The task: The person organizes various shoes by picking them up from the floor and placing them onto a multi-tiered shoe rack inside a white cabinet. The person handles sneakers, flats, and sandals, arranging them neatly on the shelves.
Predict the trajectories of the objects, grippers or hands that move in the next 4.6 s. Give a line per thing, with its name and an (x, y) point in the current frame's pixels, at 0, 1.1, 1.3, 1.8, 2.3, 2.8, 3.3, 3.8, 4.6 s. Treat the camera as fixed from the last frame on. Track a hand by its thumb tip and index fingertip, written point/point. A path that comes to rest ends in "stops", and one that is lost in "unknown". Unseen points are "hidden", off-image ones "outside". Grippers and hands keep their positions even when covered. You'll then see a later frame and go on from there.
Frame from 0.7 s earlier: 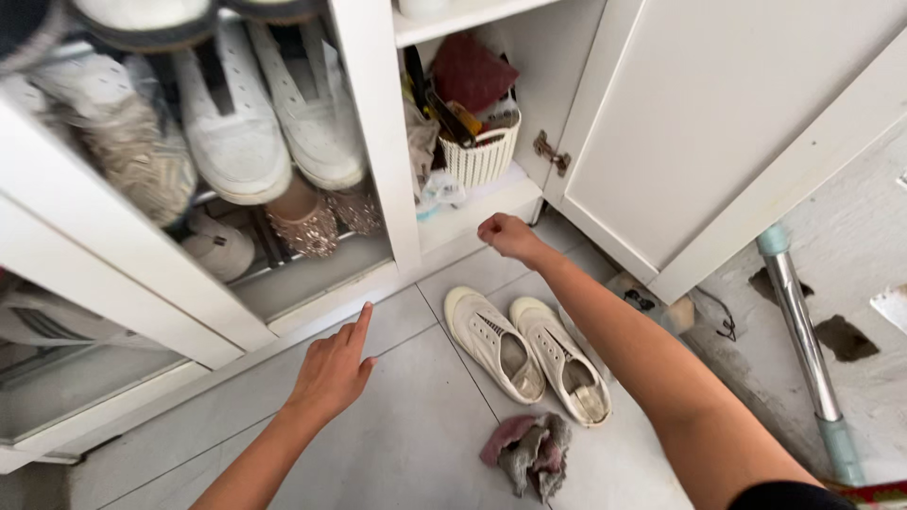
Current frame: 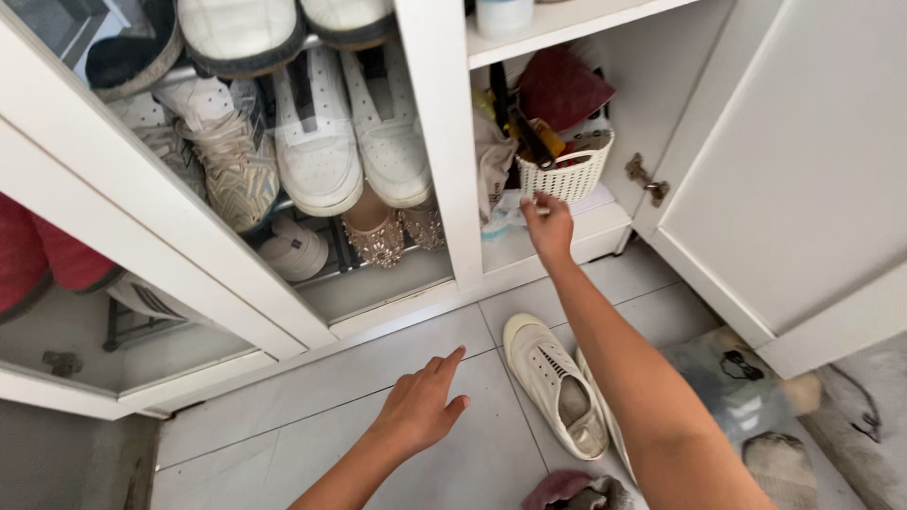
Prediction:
white plastic tool basket: (564, 164) (559, 165) (559, 164) (573, 192) (613, 329) (413, 504) outside outside outside
scraper with black and yellow handle: (513, 113) (513, 113) (513, 113) (513, 113) (513, 113) (513, 113) (513, 113) outside outside
left hand: (465, 403)/(459, 349) (477, 394)/(470, 352) (459, 407)/(454, 363) (412, 432)/(414, 379) (428, 397)/(419, 349) (314, 370)/(310, 357) (189, 433)/(185, 407) outside outside/(236, 465)
right hand: (526, 200)/(538, 196) (570, 146)/(568, 166) (569, 144)/(561, 162) (599, 195)/(586, 199) (694, 339)/(678, 333) (527, 488)/(520, 479) (379, 476)/(369, 469) (374, 475)/(390, 462) (338, 402)/(335, 368)

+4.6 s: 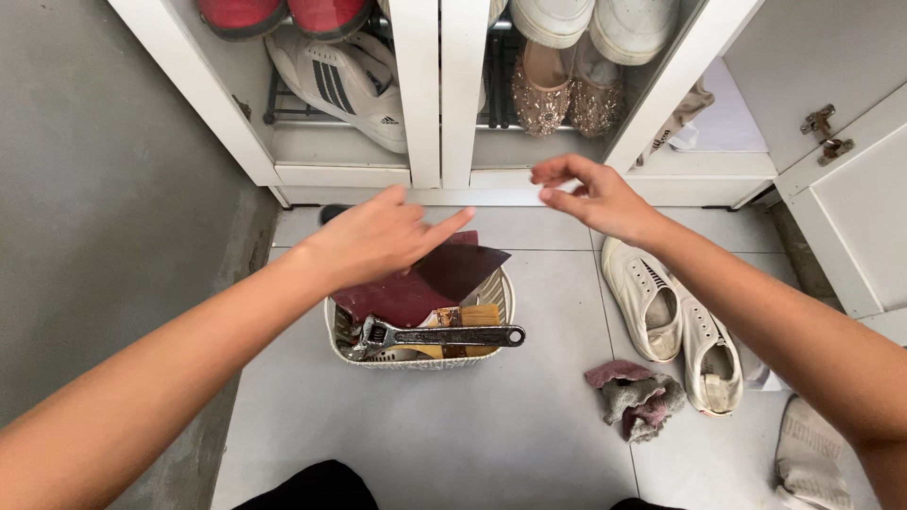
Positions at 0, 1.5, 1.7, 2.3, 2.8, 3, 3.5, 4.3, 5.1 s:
scraper with black and yellow handle: (418, 255) (517, 225) (521, 233) (497, 256) (503, 290) stops
beige cloth: (683, 116) (683, 116) (683, 116) (683, 116) (683, 116) (683, 116) (707, 97) (897, 360) (897, 360)
small white rag: hidden hidden hidden hidden hidden hidden hidden (702, 141) (840, 209)
left hand: (414, 255)/(465, 214) (482, 258)/(503, 240) (469, 348)/(468, 302) (461, 349)/(466, 326) (516, 299)/(521, 268) (566, 240)/(565, 213) (622, 236)/(614, 229) (615, 244)/(605, 236) (585, 244)/(576, 239)
right hand: (540, 203)/(534, 179) (508, 220)/(525, 174) (515, 225)/(528, 198) (493, 249)/(504, 221) (540, 227)/(547, 220) (620, 177)/(632, 168) (711, 97)/(704, 93) (720, 163)/(720, 148) (832, 153)/(857, 192)

